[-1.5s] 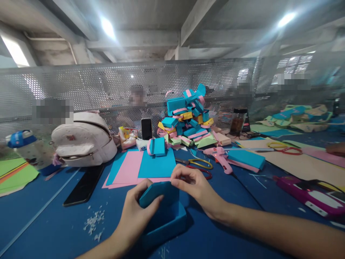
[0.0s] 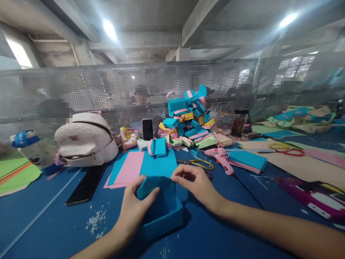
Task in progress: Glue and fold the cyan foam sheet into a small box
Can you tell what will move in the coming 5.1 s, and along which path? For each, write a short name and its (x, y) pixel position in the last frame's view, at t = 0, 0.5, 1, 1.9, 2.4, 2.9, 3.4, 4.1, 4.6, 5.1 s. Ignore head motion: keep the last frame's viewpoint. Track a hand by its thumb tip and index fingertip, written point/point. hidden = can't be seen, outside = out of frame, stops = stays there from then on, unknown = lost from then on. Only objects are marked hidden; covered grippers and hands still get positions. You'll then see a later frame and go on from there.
cyan foam box with flap: (160, 206) (158, 204) (158, 203) (158, 205) (159, 205) (191, 250) outside (157, 208) (159, 198) (158, 186)
left hand: (159, 186)/(153, 184) (158, 183)/(153, 179) (157, 184)/(150, 177) (158, 185)/(152, 179) (158, 186)/(152, 183) outside outside (150, 196)/(158, 195) (151, 190)/(165, 189) (153, 184)/(160, 177)
right hand: (171, 176)/(173, 180) (173, 171)/(176, 173) (174, 169)/(174, 170) (175, 167)/(175, 172) (172, 172)/(170, 171) (149, 191)/(154, 190) (80, 225)/(83, 225) (133, 153)/(128, 164) (154, 185)/(156, 188) (177, 162)/(178, 168)

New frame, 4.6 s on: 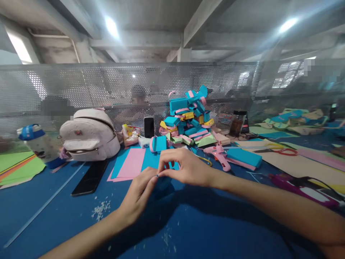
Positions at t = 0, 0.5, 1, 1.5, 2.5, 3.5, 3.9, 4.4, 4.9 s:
cyan foam box with flap: (163, 184) (161, 176) (166, 181) (158, 171) (159, 165) stops
pink hot glue gun: (219, 153) (219, 153) (219, 153) (215, 143) (182, 163) (182, 165) (182, 164) (183, 163) (185, 163)
left hand: (156, 178)/(168, 178) (157, 174)/(162, 168) (159, 174)/(162, 174) (147, 171)/(159, 166) (150, 172)/(160, 163) stops
right hand: (159, 174)/(161, 176) (180, 154)/(180, 159) (230, 162)/(232, 161) (214, 153)/(214, 154) (182, 174)/(178, 181) (182, 176)/(185, 189) (181, 175)/(185, 187) (183, 176)/(187, 188) (184, 174)/(189, 188)

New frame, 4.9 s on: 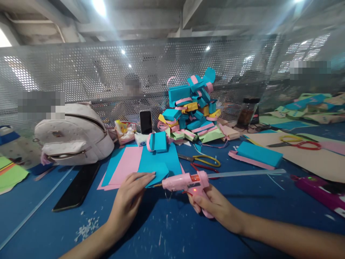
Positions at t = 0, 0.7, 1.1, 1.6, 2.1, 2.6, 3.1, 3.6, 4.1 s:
cyan foam box with flap: (156, 176) (154, 175) (153, 175) (150, 175) (148, 174) (149, 174) (149, 174) (148, 174) (148, 177)
pink hot glue gun: (193, 185) (196, 183) (197, 182) (199, 179) (199, 178) (199, 179) (197, 178) (205, 170) (205, 147)
right hand: (190, 194)/(197, 209) (194, 191)/(201, 209) (196, 189)/(204, 208) (196, 186)/(203, 205) (196, 185)/(203, 204) (197, 186)/(203, 206) (194, 185)/(200, 203) (200, 175)/(194, 184) (201, 149)/(202, 158)

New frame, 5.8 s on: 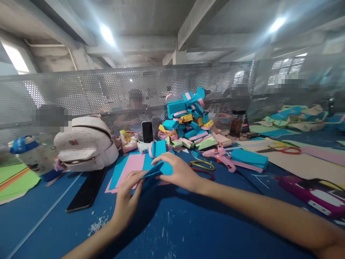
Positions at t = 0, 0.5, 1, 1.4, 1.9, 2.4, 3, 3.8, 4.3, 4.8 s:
cyan foam box with flap: (151, 178) (161, 183) (164, 186) (158, 186) stops
left hand: (144, 180)/(151, 172) (150, 178)/(155, 170) (154, 178)/(153, 176) (152, 178)/(147, 180) (154, 183)/(152, 185) (156, 179)/(153, 182) (153, 183)/(152, 186) stops
right hand: (157, 178)/(153, 166) (161, 173)/(161, 170) (161, 171)/(163, 171) (161, 174)/(162, 173) (161, 181)/(161, 177) (161, 180)/(162, 178) (161, 181)/(164, 181) (162, 180)/(164, 178) stops

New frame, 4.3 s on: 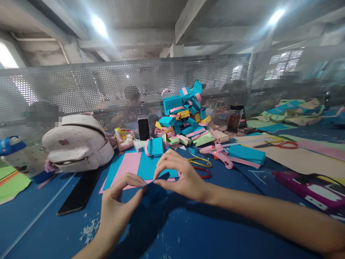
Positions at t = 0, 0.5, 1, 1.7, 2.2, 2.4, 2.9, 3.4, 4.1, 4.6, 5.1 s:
left hand: (144, 187)/(143, 191) (144, 186)/(143, 190) (143, 184)/(141, 188) (143, 183)/(141, 185) (145, 188)/(145, 192) (144, 186)/(144, 191) (148, 191)/(148, 195) (150, 193)/(149, 198) (149, 192)/(156, 186) (149, 190)/(153, 183) (145, 182)/(145, 178)
right hand: (155, 180)/(157, 180) (155, 180)/(157, 180) (156, 176)/(157, 175) (156, 177)/(157, 177) (155, 185)/(155, 185) (155, 183)/(156, 182) (154, 188)/(155, 188) (152, 194)/(154, 193) (154, 188)/(154, 189) (154, 184)/(155, 182) (156, 175)/(158, 175)

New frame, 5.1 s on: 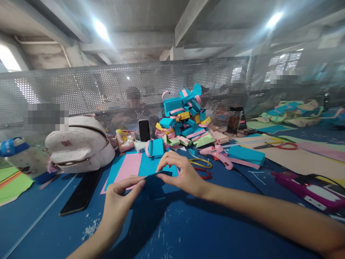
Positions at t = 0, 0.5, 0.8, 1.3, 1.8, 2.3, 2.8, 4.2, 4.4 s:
left hand: (146, 181)/(147, 178) (144, 178)/(143, 178) (143, 177)/(142, 177) (143, 177)/(142, 177) (142, 177)/(142, 177) (143, 177)/(142, 177) (142, 178)/(142, 177) (140, 177)/(139, 177) (138, 177)/(137, 176)
right hand: (158, 175)/(159, 174) (158, 171)/(160, 171) (158, 171)/(161, 170) (157, 170)/(160, 169) (158, 169)/(161, 169) (159, 166)/(163, 168) (160, 166)/(161, 167) outside outside

